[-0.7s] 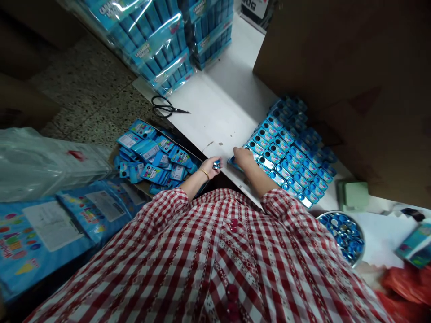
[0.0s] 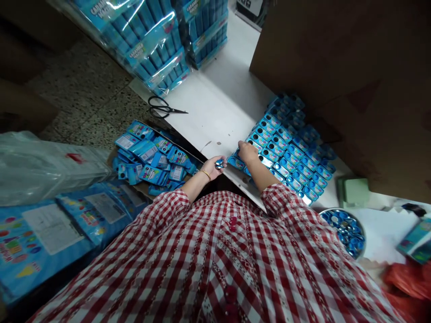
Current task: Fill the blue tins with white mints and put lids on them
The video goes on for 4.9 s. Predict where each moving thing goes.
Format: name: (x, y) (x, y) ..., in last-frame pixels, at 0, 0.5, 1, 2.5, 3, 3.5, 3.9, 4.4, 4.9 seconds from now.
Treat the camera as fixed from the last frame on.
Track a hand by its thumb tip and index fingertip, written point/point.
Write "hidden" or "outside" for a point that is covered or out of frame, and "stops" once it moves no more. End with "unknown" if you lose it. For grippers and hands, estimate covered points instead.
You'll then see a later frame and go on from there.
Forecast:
handful of small blue round lids: (220, 164) (231, 170) (239, 173) (244, 161) (243, 161) (242, 162) (244, 159) hidden hidden
small blue round lid: hidden hidden hidden hidden (251, 164) (269, 148) (269, 144) hidden hidden
left hand: (222, 157)/(224, 157) (236, 161)/(238, 164) (248, 166)/(244, 168) (252, 165)/(247, 158) (252, 170)/(256, 159) (247, 152)/(246, 154) (243, 143)/(248, 148) (251, 140)/(253, 140) (241, 144)/(241, 145)
right hand: (241, 151)/(239, 147) (235, 171)/(233, 170) (256, 168)/(254, 167) (252, 157)/(253, 155) (252, 162)/(253, 166) (267, 154)/(268, 150) (264, 152)/(270, 145) (265, 148)/(264, 147) (268, 145)/(275, 138)

